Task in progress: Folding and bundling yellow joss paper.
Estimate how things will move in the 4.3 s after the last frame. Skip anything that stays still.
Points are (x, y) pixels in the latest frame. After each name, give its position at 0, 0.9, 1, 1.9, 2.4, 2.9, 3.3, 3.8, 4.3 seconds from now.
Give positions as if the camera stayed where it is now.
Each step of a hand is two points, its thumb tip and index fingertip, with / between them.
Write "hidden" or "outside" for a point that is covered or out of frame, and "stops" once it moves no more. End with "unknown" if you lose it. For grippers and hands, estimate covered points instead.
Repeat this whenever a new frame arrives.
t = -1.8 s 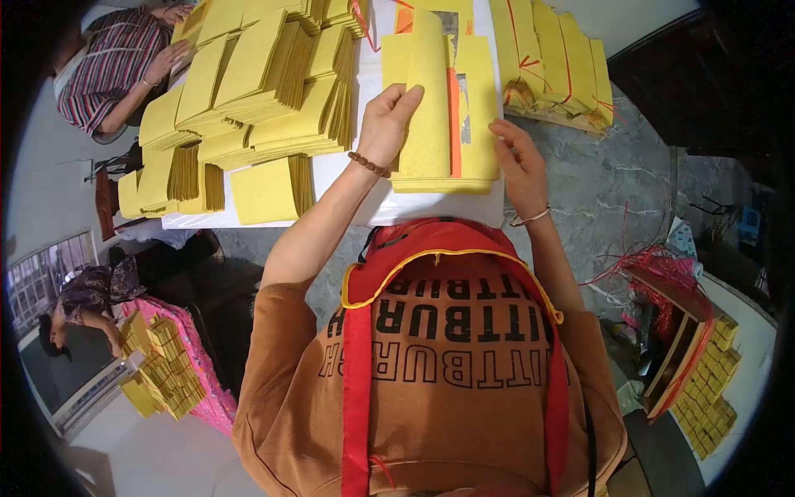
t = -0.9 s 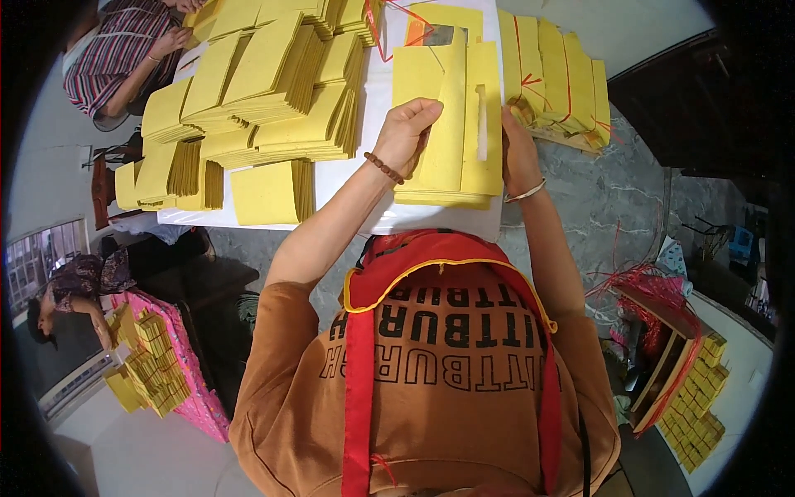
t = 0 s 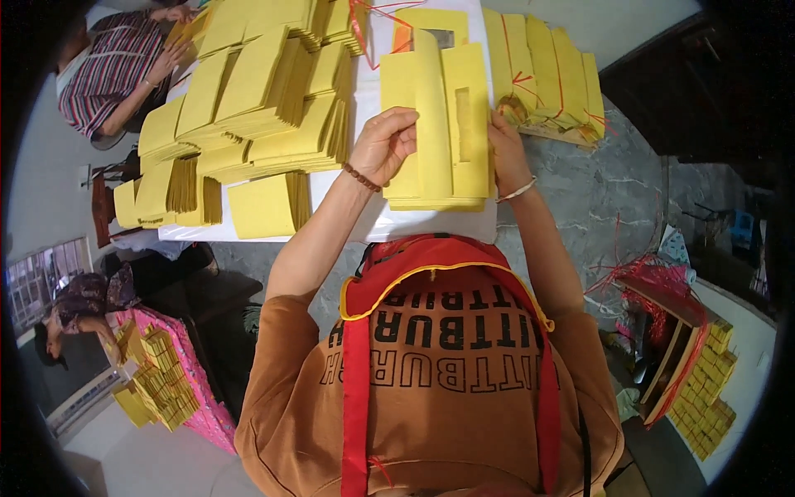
left hand: (407, 111)/(416, 114) (405, 111)/(419, 113) (406, 112)/(419, 114) (427, 108)/(429, 116) (406, 106)/(418, 110) (379, 107)/(397, 106) (363, 113)/(382, 109) (375, 112)/(394, 109) (424, 123)/(442, 118)
right hand: (481, 116)/(465, 109) (484, 114)/(469, 108) (482, 117)/(468, 107) (418, 160)/(450, 107) (480, 122)/(450, 115) (494, 118)/(462, 110) (487, 119)/(457, 114) (490, 117)/(455, 111) (468, 114)/(451, 107)

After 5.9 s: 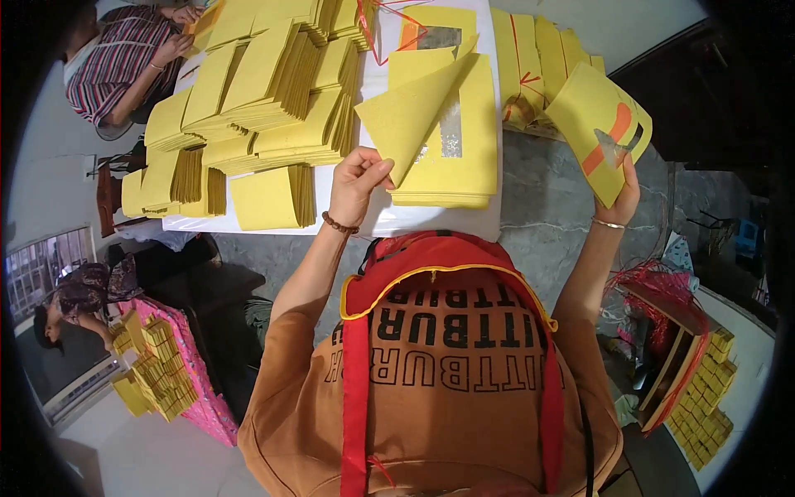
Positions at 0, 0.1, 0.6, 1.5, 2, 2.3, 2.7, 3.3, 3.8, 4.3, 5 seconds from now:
batch of yellow joss paper with orange stripe and torn foil: (599, 128) (596, 126) (589, 125) (586, 121) (601, 120) (596, 118) (592, 117) (584, 100) (489, 108) (483, 116) (462, 139)
yellow joss sheet with orange stripe over foil: (416, 112) (415, 110) (429, 116) (441, 118) (390, 102) (411, 92) (420, 113) (441, 117) (402, 94) stops
left hand: (384, 163)/(383, 159) (373, 163)/(378, 159) (385, 162)/(394, 164) (401, 172)/(402, 174) (353, 153)/(359, 155) (367, 160)/(365, 153) (421, 189)/(426, 176) (434, 192)/(444, 179) (440, 106)/(434, 66) (438, 131)/(413, 76) (394, 159)/(422, 108)
right hand: (629, 159)/(617, 133) (625, 157)/(613, 138) (621, 152)/(607, 132) (620, 157)/(614, 134) (632, 159)/(622, 136) (631, 157)/(618, 131) (624, 154)/(613, 131) (596, 150)/(587, 119) (535, 142)/(532, 113) (526, 127)/(515, 104) (512, 128)/(497, 109)

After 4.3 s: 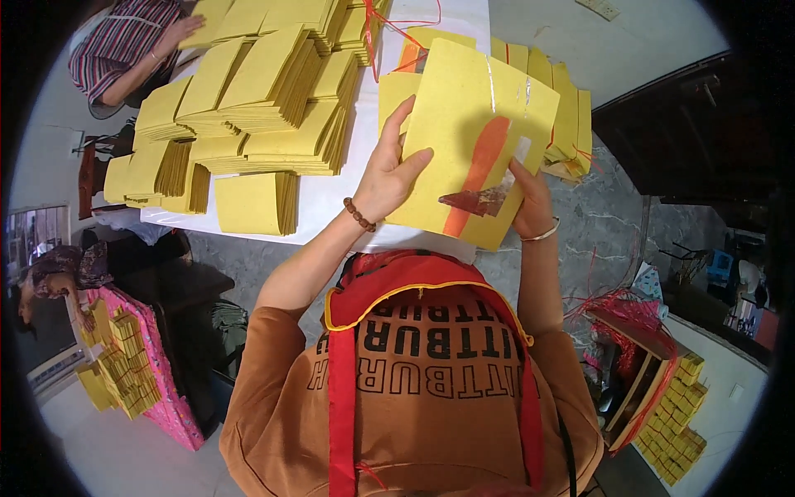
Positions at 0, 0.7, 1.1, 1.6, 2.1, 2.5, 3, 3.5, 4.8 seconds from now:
batch of yellow joss paper with orange stripe and torn foil: (475, 144) (452, 165) (452, 167) (445, 149) (433, 166) (432, 172) (441, 175) stops
left hand: (431, 154)/(414, 99) (386, 177)/(419, 131) (420, 182)/(436, 159) (420, 165)/(420, 156) (422, 134)/(436, 133) (439, 154)/(442, 153) (446, 158)/(447, 143) (441, 159)/(443, 136) (454, 163)/(452, 144)
right hand: (514, 158)/(505, 136) (501, 159)/(488, 139) (501, 148)/(492, 128) (489, 156)/(487, 144) (445, 190)/(449, 149) (450, 179)/(467, 143) (445, 187)/(455, 146) (448, 193)/(456, 147) (447, 199)/(456, 150)

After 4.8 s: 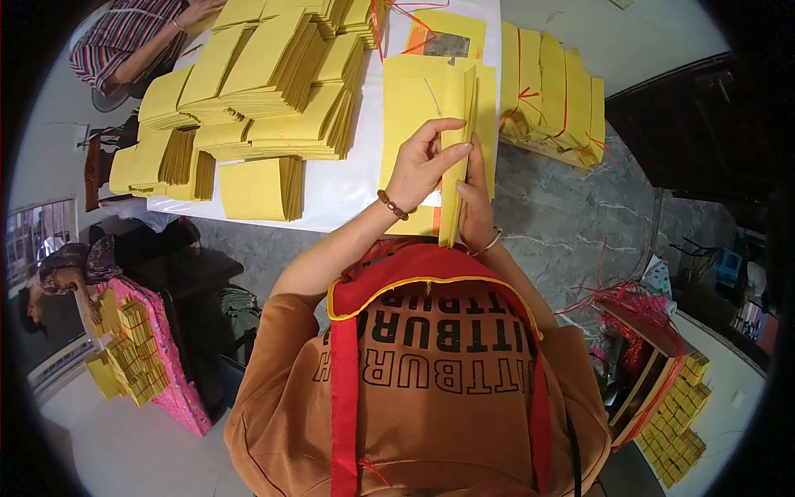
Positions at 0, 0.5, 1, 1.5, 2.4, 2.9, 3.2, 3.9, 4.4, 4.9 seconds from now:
left hand: (463, 147)/(461, 127) (447, 136)/(448, 122) (460, 147)/(460, 131) (457, 144)/(458, 137) (452, 152)/(454, 139) (465, 156)/(456, 140) (468, 159)/(457, 138) (452, 152)/(449, 147) (450, 150)/(451, 138) (457, 150)/(454, 136)

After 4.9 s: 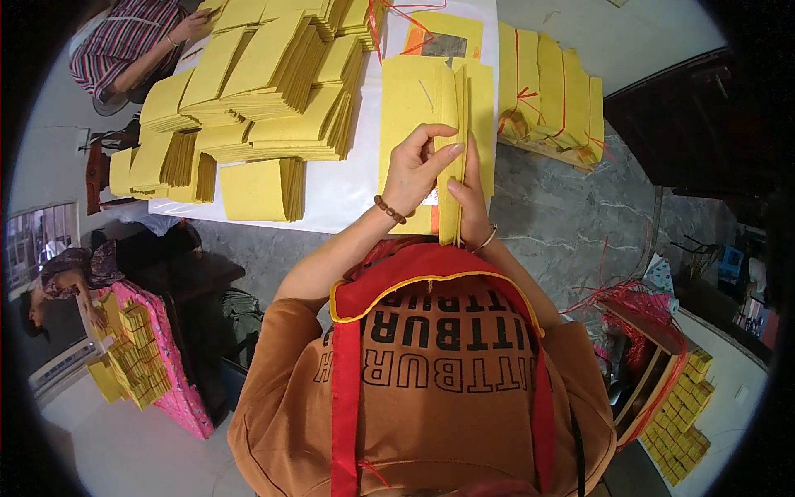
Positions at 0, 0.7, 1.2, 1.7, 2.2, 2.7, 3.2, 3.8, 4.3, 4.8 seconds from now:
batch of yellow joss paper with orange stripe and torn foil: (451, 162) (449, 158) (450, 161) (451, 161) (452, 161) (452, 167) (452, 165) (449, 163) (438, 158) (492, 137)
left hand: (456, 149)/(452, 135) (444, 143)/(445, 132) (454, 145)/(453, 136) (445, 141)/(447, 141) (442, 136)/(450, 138) (464, 152)/(453, 146) (449, 146)/(447, 147) (447, 144)/(445, 144) (437, 135)/(436, 108) (463, 91)/(433, 47)
right hand: (450, 181)/(462, 135) (452, 177)/(462, 136) (456, 177)/(463, 134) (473, 168)/(462, 138) (478, 164)/(459, 148) (473, 164)/(458, 142) (473, 166)/(456, 141) (471, 156)/(451, 148) (474, 160)/(463, 140) (534, 160)/(522, 138)

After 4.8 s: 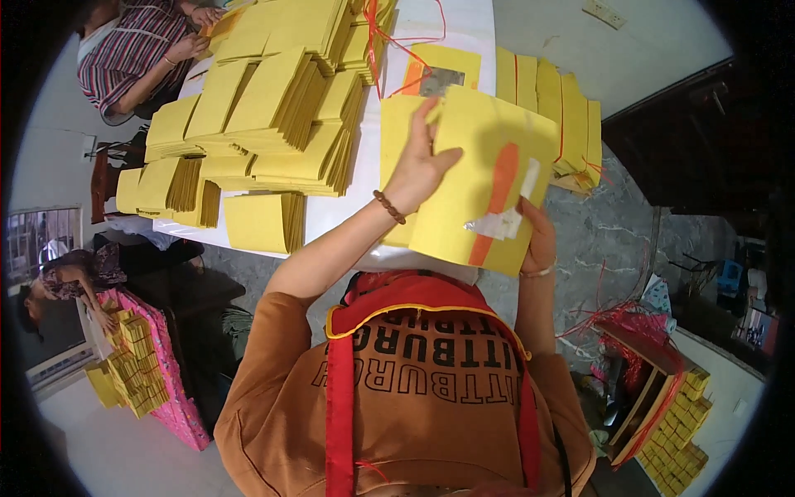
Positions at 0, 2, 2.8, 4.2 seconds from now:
batch of yellow joss paper with orange stripe and torn foil: (482, 181) (453, 183) (459, 179) (456, 171)
yellow joss paper with silver square and orange borders: (441, 80) (463, 174) (467, 172) (460, 170)
red plastic string: (376, 67) (376, 67) (430, 49) (395, 65)
left hand: (454, 139)/(427, 91) (453, 130)/(438, 85) (433, 81)/(434, 58) (402, 155)/(397, 110)
right hand: (523, 201)/(513, 178) (498, 191)/(488, 178) (501, 185)/(486, 173) (484, 190)/(478, 167)

